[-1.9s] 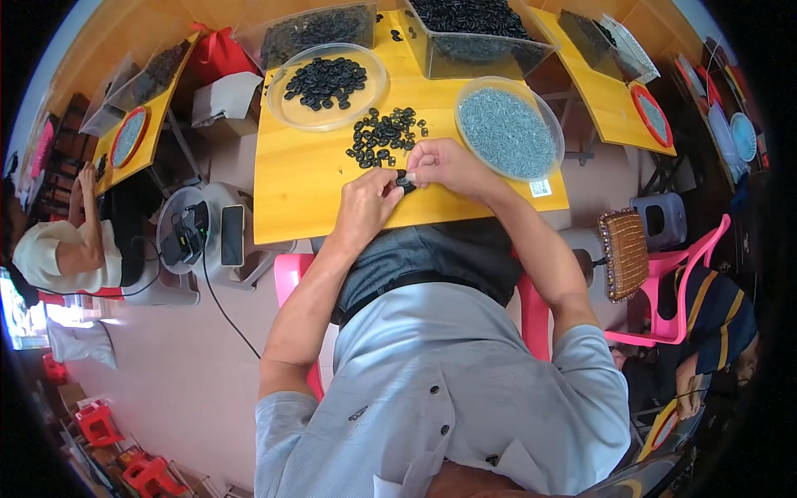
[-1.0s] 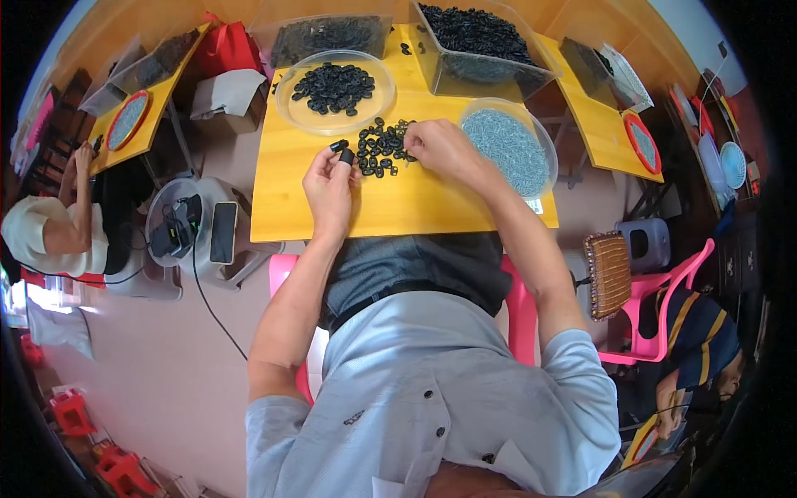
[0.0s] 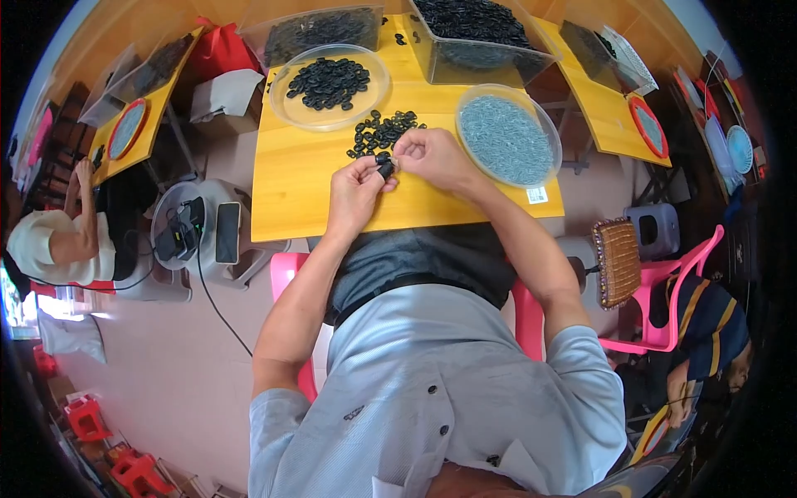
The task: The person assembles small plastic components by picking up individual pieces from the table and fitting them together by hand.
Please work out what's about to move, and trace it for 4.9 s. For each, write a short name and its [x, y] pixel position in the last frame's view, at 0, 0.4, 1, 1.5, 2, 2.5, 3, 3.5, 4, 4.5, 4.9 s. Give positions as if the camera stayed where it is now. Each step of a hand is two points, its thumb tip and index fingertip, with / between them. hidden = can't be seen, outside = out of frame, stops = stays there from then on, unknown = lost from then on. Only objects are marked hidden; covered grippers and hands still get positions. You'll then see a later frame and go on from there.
small black plastic frame: [391, 163] [391, 167] [388, 166] [389, 163] [388, 168] [384, 169] [390, 173] [373, 175] [376, 169] stops
left hand: [384, 168]/[390, 163] [385, 171]/[391, 168] [380, 173]/[378, 169] [376, 167]/[380, 157] [379, 172]/[377, 163] [374, 170]/[371, 157] [383, 178]/[381, 164] [368, 175]/[374, 168] stops
right hand: [401, 160]/[401, 159] [397, 168]/[396, 168] [417, 140]/[418, 139] [425, 129]/[417, 124] [425, 127]/[416, 123] [422, 134]/[413, 130] [417, 137]/[408, 134] [410, 148]/[404, 144] [394, 166]/[386, 160] stops

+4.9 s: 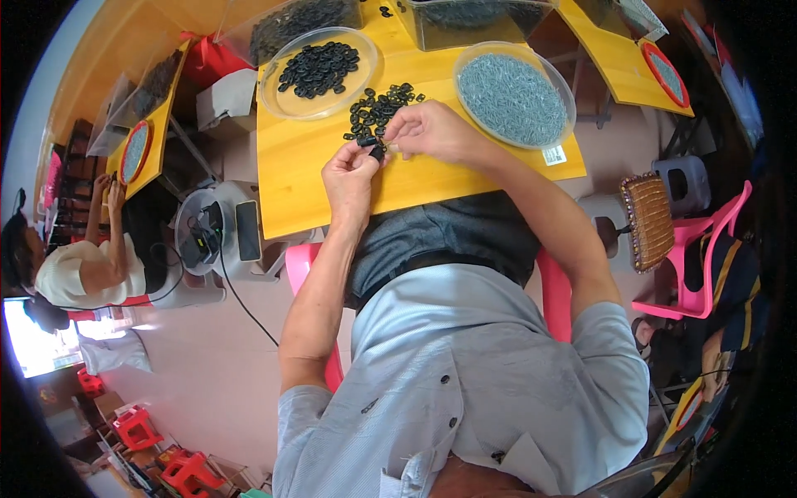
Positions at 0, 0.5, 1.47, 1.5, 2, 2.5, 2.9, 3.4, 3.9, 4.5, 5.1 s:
small black plastic frame: [381, 147] [349, 140] [358, 141] [358, 141] [368, 141] [374, 140] [376, 142] [379, 143] [378, 144] [395, 145] [391, 154]
black oval plastic cap: hidden hidden [384, 151] [384, 149] [384, 132] [383, 132] [383, 133] [383, 137] [382, 139] [395, 143] [391, 152]
left hand: [376, 155]/[376, 144] [343, 146]/[340, 137] [352, 145]/[352, 134] [353, 145]/[353, 134] [364, 149]/[363, 134] [371, 146]/[371, 134] [371, 148]/[372, 137] [373, 149]/[373, 140] [373, 148]/[374, 138] [391, 157]/[386, 139] [391, 166]/[381, 152]
right hand: [398, 144]/[390, 141] [420, 100]/[413, 93] [391, 153]/[392, 144] [391, 153]/[392, 144] [396, 134]/[390, 129] [394, 131]/[389, 127] [392, 134]/[389, 129] [393, 137]/[389, 133] [390, 137]/[388, 133] [398, 136]/[398, 132] [395, 147]/[398, 140]

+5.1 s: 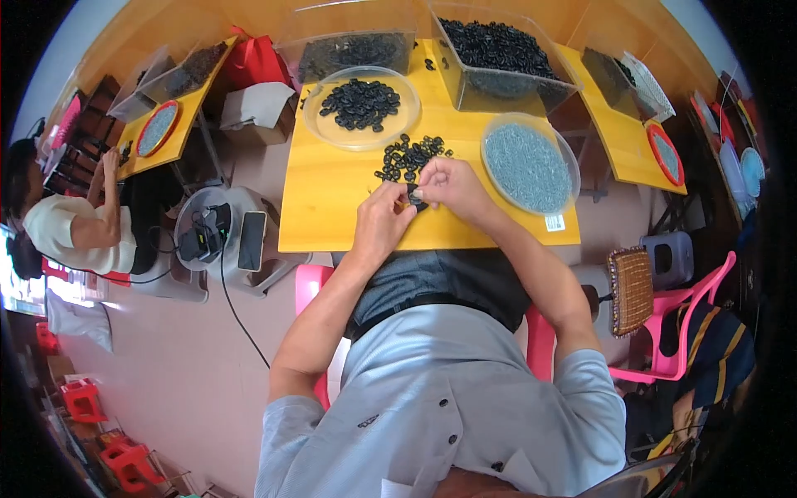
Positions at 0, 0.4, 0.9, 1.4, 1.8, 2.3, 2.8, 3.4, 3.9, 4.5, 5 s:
small black plastic frame: [415, 197] [413, 201] [408, 154] hidden hidden hidden hidden hidden hidden hidden hidden
black oval plastic cap: [415, 195] [413, 199] [408, 153] hidden hidden hidden hidden hidden hidden hidden hidden
small black plastic frame: hidden hidden hidden [421, 170] [410, 176] [403, 184] [408, 180] stops
left hand: [411, 208]/[407, 193] [407, 209]/[402, 199] [402, 195]/[389, 169] [376, 176]/[378, 167] [380, 182]/[381, 171] [382, 189]/[383, 175] [387, 190]/[386, 177] [394, 183]/[398, 176] [399, 184]/[404, 178] stops
right hand: [419, 191]/[423, 186] [417, 195]/[422, 191] [409, 153]/[408, 149] [431, 166]/[429, 166] [415, 173]/[418, 166] [412, 185]/[416, 174] [415, 183]/[419, 177] [416, 185]/[416, 178] [419, 181]/[417, 179] [428, 200]/[423, 191] [425, 197]/[420, 189]

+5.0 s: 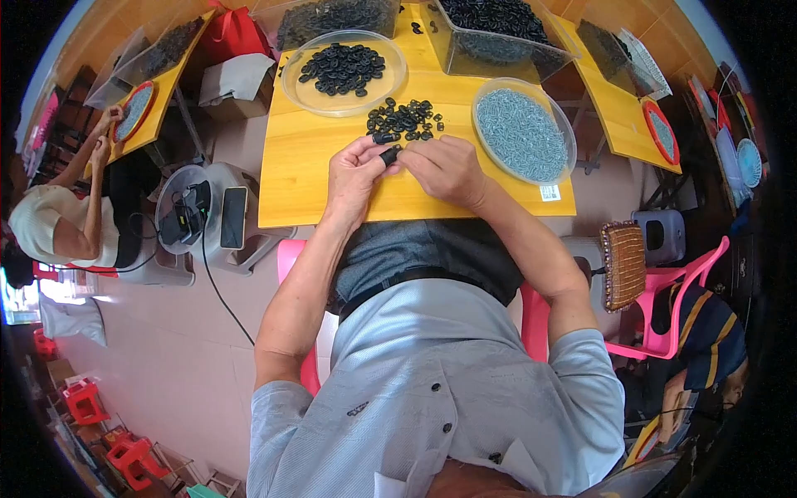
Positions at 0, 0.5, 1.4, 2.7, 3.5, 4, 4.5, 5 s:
small black plastic frame: [396, 149] [394, 150] [382, 149] [396, 154] [394, 155] [394, 155] [382, 149] [373, 145]
left hand: [388, 151]/[391, 140] [387, 153]/[392, 142] [377, 152]/[381, 142] [391, 158]/[396, 150] [389, 159]/[392, 151] [390, 159]/[392, 152] [378, 154]/[380, 144] [367, 148]/[365, 138]
right hand: [414, 165]/[408, 157] [408, 150]/[408, 141] [424, 146]/[424, 145] [413, 150]/[415, 147] [410, 152]/[408, 147] [406, 154]/[407, 154] [426, 126]/[424, 127] [430, 130]/[426, 125]

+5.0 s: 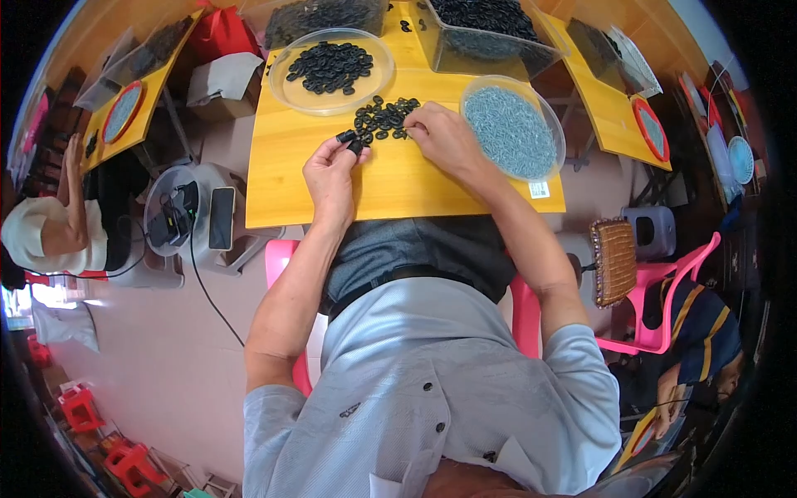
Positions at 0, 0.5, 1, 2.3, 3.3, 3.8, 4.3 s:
small black plastic frame: [360, 143] [359, 142] [373, 147] [373, 147] [375, 149] [375, 150] [391, 159]
left hand: [354, 146]/[352, 136] [352, 146]/[353, 135] [367, 152]/[371, 142] [368, 151]/[371, 142] [372, 153]/[376, 145] [371, 155]/[374, 148] [385, 169]/[382, 150]
right hand: [418, 127]/[414, 123] [394, 150]/[392, 142] [395, 162]/[394, 152] [392, 144]/[387, 141] [390, 145]/[386, 148] [389, 149]/[386, 150] [398, 152]/[399, 154]

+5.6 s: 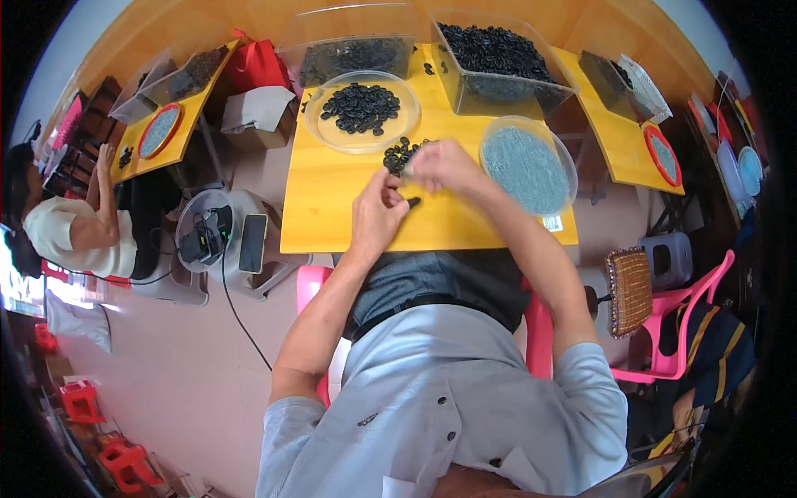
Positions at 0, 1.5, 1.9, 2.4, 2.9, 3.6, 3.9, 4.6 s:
left hand: [402, 201]/[394, 176] [379, 187]/[379, 175] [400, 194]/[401, 183] [423, 180]/[422, 171] [410, 195]/[416, 193] [410, 202]/[413, 192] [410, 204]/[413, 195] [407, 207]/[410, 200]
right hand: [413, 169]/[415, 173] [440, 177]/[440, 176] [441, 178]/[443, 181] [452, 183]/[449, 182] [436, 191]/[430, 186] [430, 199]/[427, 190] [430, 199]/[428, 192] [430, 202]/[431, 198]

